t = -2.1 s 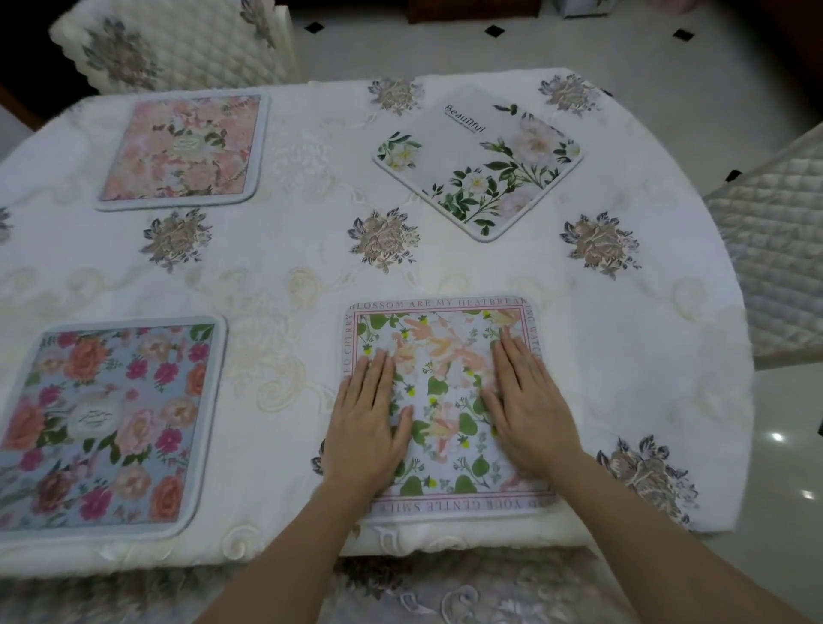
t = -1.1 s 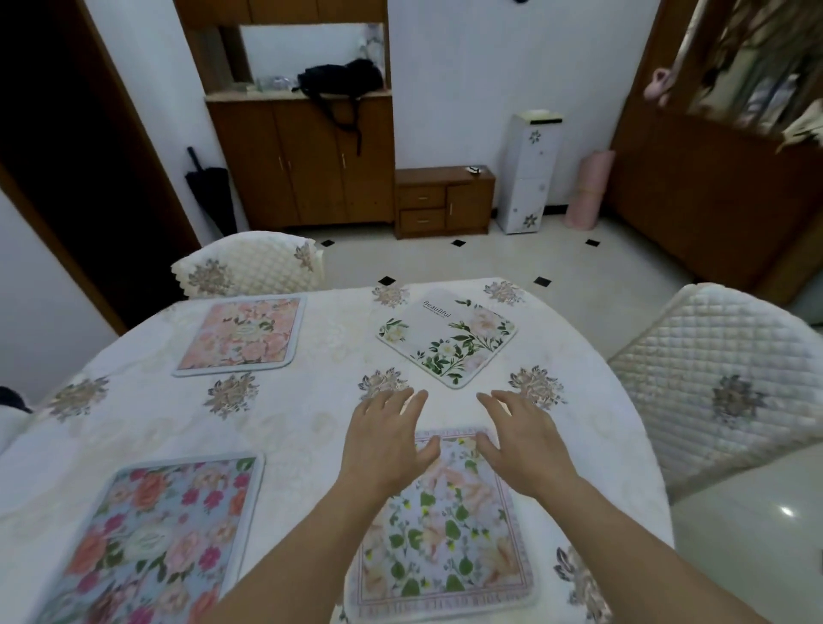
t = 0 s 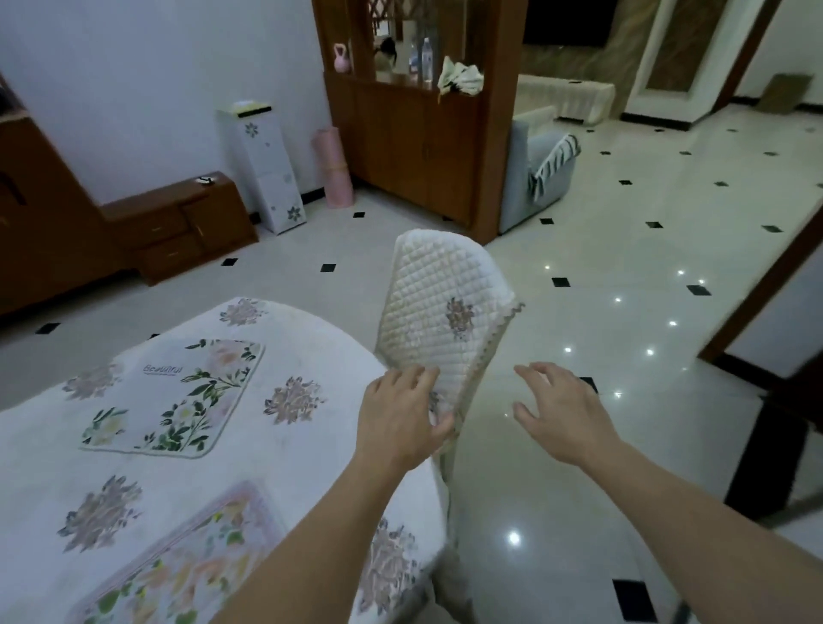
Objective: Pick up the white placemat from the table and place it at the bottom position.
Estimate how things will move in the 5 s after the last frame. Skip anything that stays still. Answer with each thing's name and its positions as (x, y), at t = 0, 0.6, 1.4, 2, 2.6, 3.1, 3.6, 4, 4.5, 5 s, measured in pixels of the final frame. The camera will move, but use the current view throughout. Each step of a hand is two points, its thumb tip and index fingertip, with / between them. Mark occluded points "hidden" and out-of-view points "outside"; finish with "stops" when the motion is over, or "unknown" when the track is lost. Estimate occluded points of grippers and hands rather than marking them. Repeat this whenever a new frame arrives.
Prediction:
left hand: (447, 414)/(431, 382) (593, 318)/(571, 291) (609, 241)/(594, 223) (567, 185)/(553, 174) (509, 155)/(492, 149) (443, 159)/(425, 156) (352, 160)/(335, 159) (306, 163)/(288, 163) (228, 162)/(207, 163) (171, 181)/(148, 186)
right hand: (516, 403)/(520, 368) (633, 315)/(631, 291) (645, 237)/(647, 222) (586, 187)/(587, 176) (519, 156)/(513, 150) (450, 159)/(441, 153) (363, 158)/(354, 154) (314, 161)/(304, 157) (232, 156)/(220, 155) (173, 177)/(157, 179)

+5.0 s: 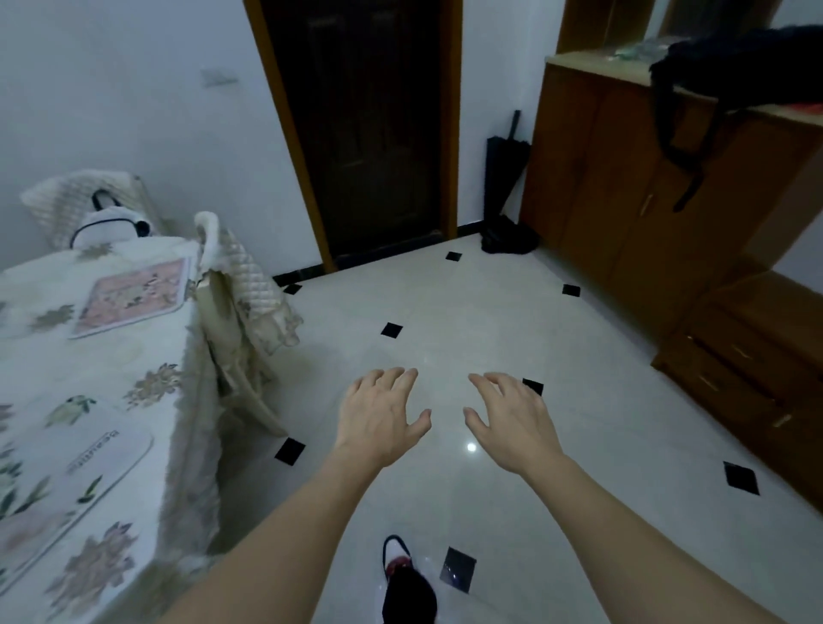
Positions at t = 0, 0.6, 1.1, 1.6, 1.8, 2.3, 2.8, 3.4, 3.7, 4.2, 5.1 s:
white floral placemat with 'Beautiful' lettering: (41, 476) (41, 476) (41, 476) (41, 476) (41, 476) (41, 476) (41, 476) (41, 473) (46, 475) (36, 424) (83, 408)
left hand: (428, 410)/(410, 370) (337, 271)/(325, 256) (280, 240)/(269, 231) (176, 220)/(155, 221) (132, 246)/(99, 247) (45, 361)/(4, 392) (12, 462)/outside (65, 489)/(44, 538) (56, 496)/(42, 538) (10, 470)/(20, 479) (47, 455)/(56, 465)
right hand: (467, 408)/(474, 376) (362, 264)/(364, 248) (297, 235)/(298, 223) (191, 210)/(183, 204) (139, 232)/(125, 227) (55, 305)/(28, 303) (13, 381)/outside (5, 444)/outside (12, 455)/outside (26, 394)/(38, 388) (90, 373)/(104, 370)

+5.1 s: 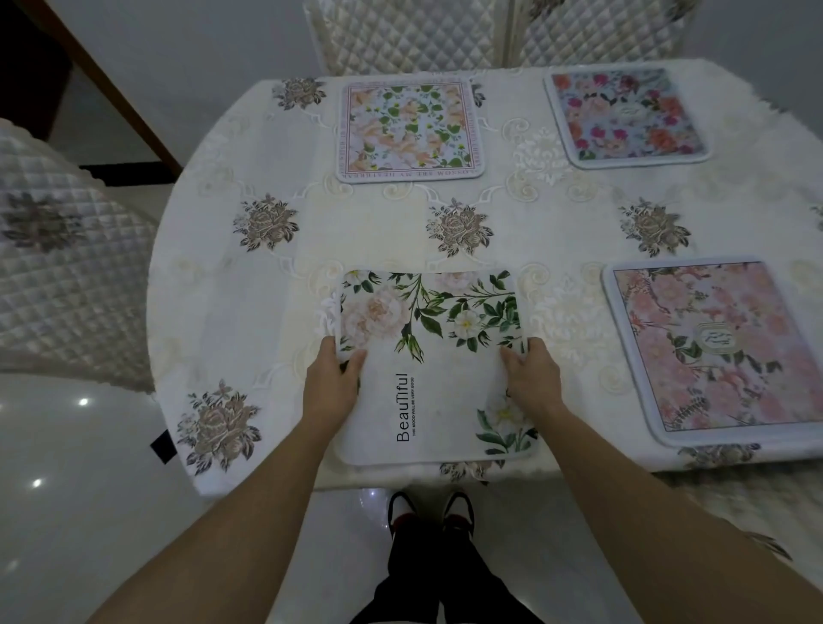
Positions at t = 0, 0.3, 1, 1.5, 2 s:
left hand: (361, 349)/(348, 361) (359, 357)/(340, 371) (359, 365)/(343, 332) (399, 364)/(383, 321) (401, 348)/(385, 306)
right hand: (506, 346)/(515, 358) (504, 349)/(514, 360) (499, 351)/(513, 324) (444, 356)/(466, 313) (467, 328)/(483, 289)

